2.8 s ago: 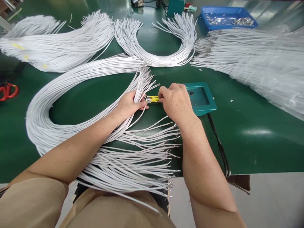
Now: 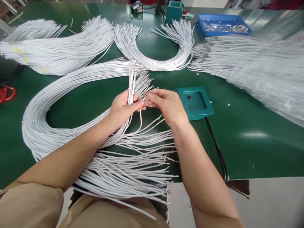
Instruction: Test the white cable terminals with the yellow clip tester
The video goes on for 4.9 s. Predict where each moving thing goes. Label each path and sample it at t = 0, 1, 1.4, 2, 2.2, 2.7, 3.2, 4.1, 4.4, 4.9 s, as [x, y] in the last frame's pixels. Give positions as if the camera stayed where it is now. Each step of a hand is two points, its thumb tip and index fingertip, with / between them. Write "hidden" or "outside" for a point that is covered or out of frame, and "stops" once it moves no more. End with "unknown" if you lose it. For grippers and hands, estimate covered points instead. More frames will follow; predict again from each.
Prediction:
left hand: [146, 103]/[135, 101] [144, 104]/[132, 101] [144, 104]/[135, 101] [146, 102]/[135, 101] [145, 102]/[134, 102] [146, 103]/[147, 90] [147, 105]/[148, 94] [147, 108]/[146, 98] [147, 109]/[146, 99] [144, 107]/[144, 98]
right hand: [145, 93]/[145, 96] [150, 82]/[144, 97] [144, 97]/[143, 97] [145, 97]/[141, 95] [144, 99]/[138, 94] [147, 99]/[147, 102] [146, 94]/[146, 98] [160, 102]/[157, 102] [161, 100]/[157, 102] [160, 90]/[153, 89]

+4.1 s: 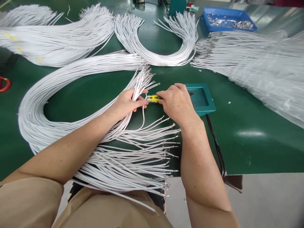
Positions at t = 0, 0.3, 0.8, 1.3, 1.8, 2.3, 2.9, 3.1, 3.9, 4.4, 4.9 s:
single white cable: hidden hidden hidden [132, 132] [138, 114] [139, 115] [139, 114] [140, 114] [136, 115] [140, 116] [142, 116]
left hand: [149, 103]/[148, 93] [148, 104]/[148, 95] [145, 103]/[145, 94] [146, 96]/[145, 95] [148, 98]/[148, 97] [149, 104]/[142, 101] [149, 98]/[139, 96] [148, 98]/[137, 97] [146, 98]/[134, 97] [148, 98]/[148, 87] [147, 102]/[147, 92]
right hand: [161, 98]/[158, 98] [162, 96]/[159, 97] [163, 85]/[155, 84] [132, 128]/[135, 133] [148, 96]/[151, 102] [148, 90]/[154, 95] [149, 90]/[154, 96] [148, 90]/[145, 83] [153, 84]/[150, 90] [151, 90]/[148, 97] [163, 97]/[158, 96]

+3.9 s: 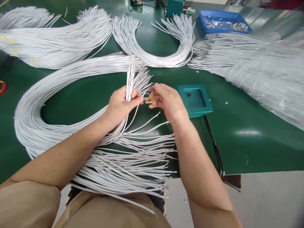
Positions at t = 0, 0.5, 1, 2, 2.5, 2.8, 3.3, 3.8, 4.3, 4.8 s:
single white cable: [134, 117] [138, 118] [140, 118] [141, 119] hidden hidden hidden hidden hidden hidden
single white cable: hidden hidden hidden hidden [130, 133] [135, 114] [139, 116] [139, 116] [143, 118] [139, 118]
left hand: [144, 100]/[132, 99] [146, 99]/[146, 89] [146, 104]/[145, 93] [145, 105]/[143, 96] [143, 94]/[143, 96] [147, 104]/[146, 97] [148, 101]/[140, 97] [148, 100]/[139, 98] [149, 104]/[143, 100] [146, 102]/[139, 98]
right hand: [150, 86]/[148, 92] [149, 92]/[146, 99] [161, 99]/[156, 97] [147, 95]/[143, 100] [132, 132]/[135, 137] [147, 92]/[147, 99] [141, 93]/[144, 95] [146, 88]/[152, 97] [150, 78]/[147, 94] [144, 88]/[146, 91]

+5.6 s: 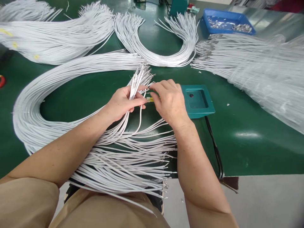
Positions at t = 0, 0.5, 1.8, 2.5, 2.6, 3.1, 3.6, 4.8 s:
single white cable: [141, 118] [141, 118] [141, 119] [139, 119] [136, 125] hidden hidden hidden
left hand: [148, 102]/[148, 90] [148, 103]/[148, 89] [148, 106]/[147, 95] [144, 105]/[144, 94] [144, 103]/[142, 94] [146, 97]/[143, 92] [150, 99]/[143, 97] [148, 101]/[139, 98]
right hand: [153, 92]/[151, 93] [141, 92]/[150, 92] [165, 95]/[159, 100] [140, 103]/[137, 106] [131, 116]/[130, 120] [133, 124]/[141, 132] [146, 86]/[149, 92] [154, 78]/[146, 89]

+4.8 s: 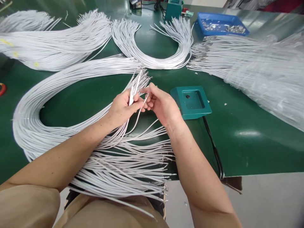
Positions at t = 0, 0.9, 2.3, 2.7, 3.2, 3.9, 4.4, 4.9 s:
left hand: [145, 103]/[136, 101] [143, 103]/[146, 91] [145, 108]/[143, 98] [145, 108]/[143, 100] [144, 105]/[142, 99] [148, 109]/[140, 105] [146, 103]/[135, 100] [146, 102]/[137, 101]
right hand: [149, 82]/[142, 92] [144, 97]/[145, 98] [163, 98]/[157, 100] [158, 92]/[154, 92] [128, 127]/[132, 129] [145, 86]/[153, 95] [154, 77]/[151, 91] [143, 88]/[146, 95]

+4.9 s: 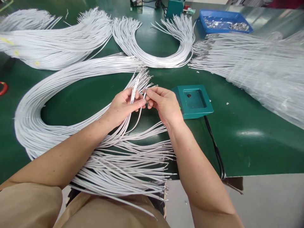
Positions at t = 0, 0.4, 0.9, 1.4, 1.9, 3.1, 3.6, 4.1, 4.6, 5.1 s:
single white cable: [139, 118] [139, 119] [137, 118] [137, 118] [136, 117] [136, 120] [138, 120] [140, 120] [139, 120] [140, 110]
left hand: [147, 101]/[138, 100] [145, 102]/[134, 99] [143, 101]/[136, 97] [142, 101]/[134, 98] [144, 102]/[138, 91] [142, 100]/[145, 92] [144, 103]/[143, 91] [145, 106]/[143, 96] [144, 107]/[142, 97] [142, 98]/[140, 97]
right hand: [144, 87]/[147, 94] [145, 84]/[141, 88] [146, 94]/[149, 97] [146, 82]/[144, 96] [139, 95]/[140, 95] [147, 95]/[146, 103] [159, 97]/[154, 99] [163, 97]/[156, 101] [165, 84]/[159, 83] [126, 132]/[127, 132]

